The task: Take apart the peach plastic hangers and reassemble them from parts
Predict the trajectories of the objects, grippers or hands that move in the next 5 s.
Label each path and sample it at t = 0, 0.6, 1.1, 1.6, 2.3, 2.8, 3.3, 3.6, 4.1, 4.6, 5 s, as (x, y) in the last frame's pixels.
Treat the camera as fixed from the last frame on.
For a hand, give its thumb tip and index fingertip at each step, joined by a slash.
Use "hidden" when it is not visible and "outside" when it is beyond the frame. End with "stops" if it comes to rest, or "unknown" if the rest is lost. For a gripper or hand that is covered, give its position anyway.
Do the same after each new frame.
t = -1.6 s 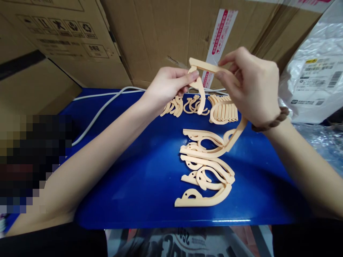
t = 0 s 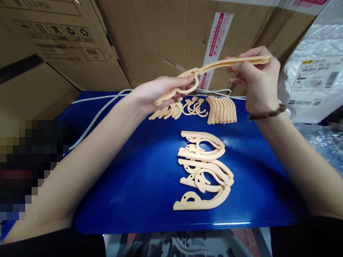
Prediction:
peach folding hanger: (201, 71) (190, 84) (177, 95) (178, 91) (204, 86) (208, 84) (207, 94) (238, 93) (232, 76) (219, 78) (216, 73)
peach hanger arm: (233, 62) (210, 85) (226, 94) (231, 107) (235, 115) stops
peach hanger hook: (190, 86) (190, 100) hidden hidden (184, 98) (184, 99) (190, 107) (199, 107) stops
peach hanger clip: hidden hidden hidden hidden hidden hidden hidden hidden (235, 133) (201, 119) (196, 96)
left hand: (194, 77)/(196, 87) (187, 106)/(198, 97) (187, 88)/(187, 95) (185, 77)/(183, 95) (193, 76)/(186, 90) (193, 80)/(185, 94) (192, 92)/(192, 101) (195, 98)/(196, 106) (205, 92)/(198, 103) (201, 89)/(202, 95) (190, 75)/(194, 88)
right hand: (232, 68)/(243, 59) (207, 86)/(207, 92) (223, 94)/(225, 99) (221, 101)/(219, 105) (200, 92)/(204, 100) (211, 88)/(208, 90) (209, 95)/(213, 105) (222, 75)/(217, 86) (235, 65)/(236, 61) (229, 77)/(241, 66) (226, 79)/(225, 71)

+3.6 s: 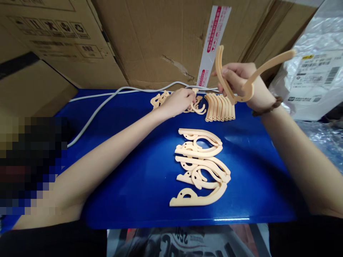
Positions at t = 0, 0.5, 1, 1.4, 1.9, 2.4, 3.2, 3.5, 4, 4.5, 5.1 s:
peach folding hanger: (236, 89) (229, 71) (216, 74) (212, 69) (201, 92) (237, 67) (232, 107) (232, 107) (231, 107) (231, 106) hidden
peach folding hanger: (202, 140) (202, 140) (202, 140) (202, 140) (202, 140) (202, 140) (202, 140) (202, 140) (202, 140) (202, 139) (217, 115)
peach hanger clip: hidden (232, 130) (197, 115) (192, 93) (186, 106) (160, 98) (156, 103) (156, 105) (155, 100) (155, 100) hidden
left hand: (192, 95)/(194, 103) (202, 88)/(196, 100) (198, 86)/(199, 91) (187, 71)/(191, 85) (193, 77)/(189, 95) (162, 86)/(163, 92) unknown
right hand: (219, 70)/(215, 82) (232, 60)/(233, 56) (226, 72)/(238, 61) (223, 75)/(222, 67) (199, 91)/(204, 101) (225, 59)/(231, 67) (227, 105)/(224, 106) (228, 108)/(223, 106) (226, 110)/(221, 108) (224, 108)/(219, 107) (199, 96)/(202, 101)

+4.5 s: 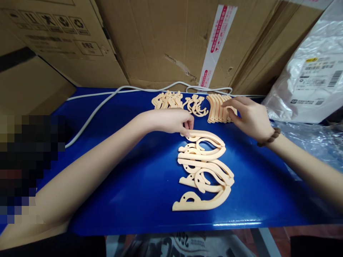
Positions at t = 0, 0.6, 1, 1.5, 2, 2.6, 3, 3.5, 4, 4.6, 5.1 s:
peach folding hanger: (205, 141) (222, 118) (229, 115) (252, 112) (208, 65) (196, 75) (188, 92) (187, 89) (188, 89) (196, 91) (204, 92)
peach hanger clip: hidden hidden (191, 105) (170, 102) (168, 111) hidden hidden hidden hidden hidden hidden
peach hanger arm: hidden hidden hidden hidden (241, 58) (214, 75) (216, 90) (235, 105) (235, 106) (238, 112) (238, 112)
peach hanger hook: hidden (207, 130) (233, 133) (313, 97) (201, 79) (200, 90) (193, 102) (194, 98) (194, 99) (191, 97) (187, 95)
left hand: (188, 135)/(189, 134) (204, 98)/(206, 97) (199, 83)/(193, 90) (173, 91)/(168, 93) (197, 81)/(204, 89) (198, 93)/(205, 87) (194, 109)/(202, 100) (194, 103)/(199, 95) (195, 106)/(201, 97) unknown
right hand: (226, 110)/(221, 108) (204, 97)/(206, 102) (211, 88)/(211, 92) (216, 76)/(210, 88) (246, 63)/(259, 55) (216, 78)/(215, 74) (216, 90)/(216, 101) (231, 100)/(230, 106) (230, 100)/(227, 103) (217, 91)/(217, 103) (207, 86)/(209, 96)

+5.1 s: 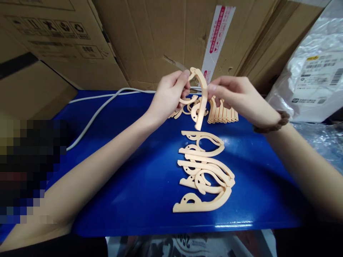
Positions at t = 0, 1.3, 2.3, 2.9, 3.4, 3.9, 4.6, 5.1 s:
peach folding hanger: (203, 93) (240, 82) (223, 69) (214, 89) (232, 90) (240, 102) (236, 109) hidden
peach hanger hook: (186, 96) (198, 99) (197, 106) stops
peach hanger clip: hidden (252, 129) (209, 91) (192, 107) (174, 104) (163, 107) (162, 107) (159, 102)
left hand: (192, 63)/(188, 87) (196, 89)/(196, 99) (204, 66)/(206, 79) (201, 79)/(198, 95) (190, 86)/(186, 96) (179, 95)/(180, 90) (178, 104)/(182, 98) (188, 140)/(189, 131)
right hand: (205, 87)/(208, 96) (236, 69)/(229, 67) (228, 79)/(231, 71) (216, 88)/(211, 90) (229, 81)/(220, 87) (236, 98)/(235, 97) (236, 110)/(229, 109) (215, 117)/(210, 115)

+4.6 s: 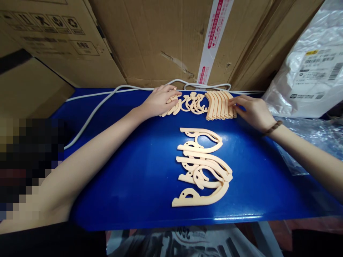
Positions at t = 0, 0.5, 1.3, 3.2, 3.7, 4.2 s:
peach folding hanger: (203, 140) (203, 141) (227, 108) (190, 83) (181, 89) hidden
peach hanger arm: hidden hidden (207, 78) (213, 80) (242, 89) (236, 98)
peach hanger hook: hidden hidden (227, 122) (188, 99) hidden hidden
left hand: (177, 101)/(181, 95) (187, 137)/(188, 128) (196, 75)/(193, 86) (183, 108)/(193, 98) (181, 102)/(187, 94) unknown
right hand: (234, 107)/(227, 106) (214, 113)/(208, 112) (210, 86)/(209, 89) (215, 80)/(209, 88) (239, 87)/(241, 92) (234, 97)/(232, 97)

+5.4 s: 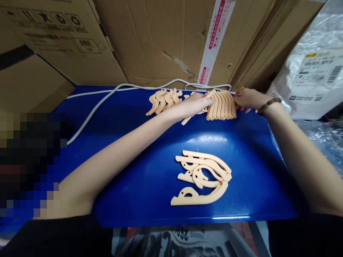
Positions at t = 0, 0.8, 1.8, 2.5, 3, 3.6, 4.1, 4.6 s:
peach folding hanger: (198, 106) (205, 110) (207, 88) (234, 85) (239, 76) (212, 86) (236, 84) (231, 105)
peach hanger hook: hidden hidden (193, 88) (189, 74) (189, 99) (189, 101) stops
peach hanger clip: hidden hidden hidden (256, 124) (226, 130) (195, 101) (165, 86) (158, 102)
left hand: (212, 106)/(212, 108) (215, 111)/(210, 111) (200, 69)/(200, 86) (190, 74)/(191, 86) (196, 91)/(188, 96) (204, 92)/(205, 102) (172, 85)/(176, 94) (166, 100)/(162, 89)
right hand: (233, 103)/(232, 106) (225, 104)/(229, 103) (201, 87)/(208, 99) (225, 70)/(216, 81) (248, 54)/(244, 49) (211, 85)/(211, 85) (225, 68)/(219, 82) (218, 106)/(210, 103)

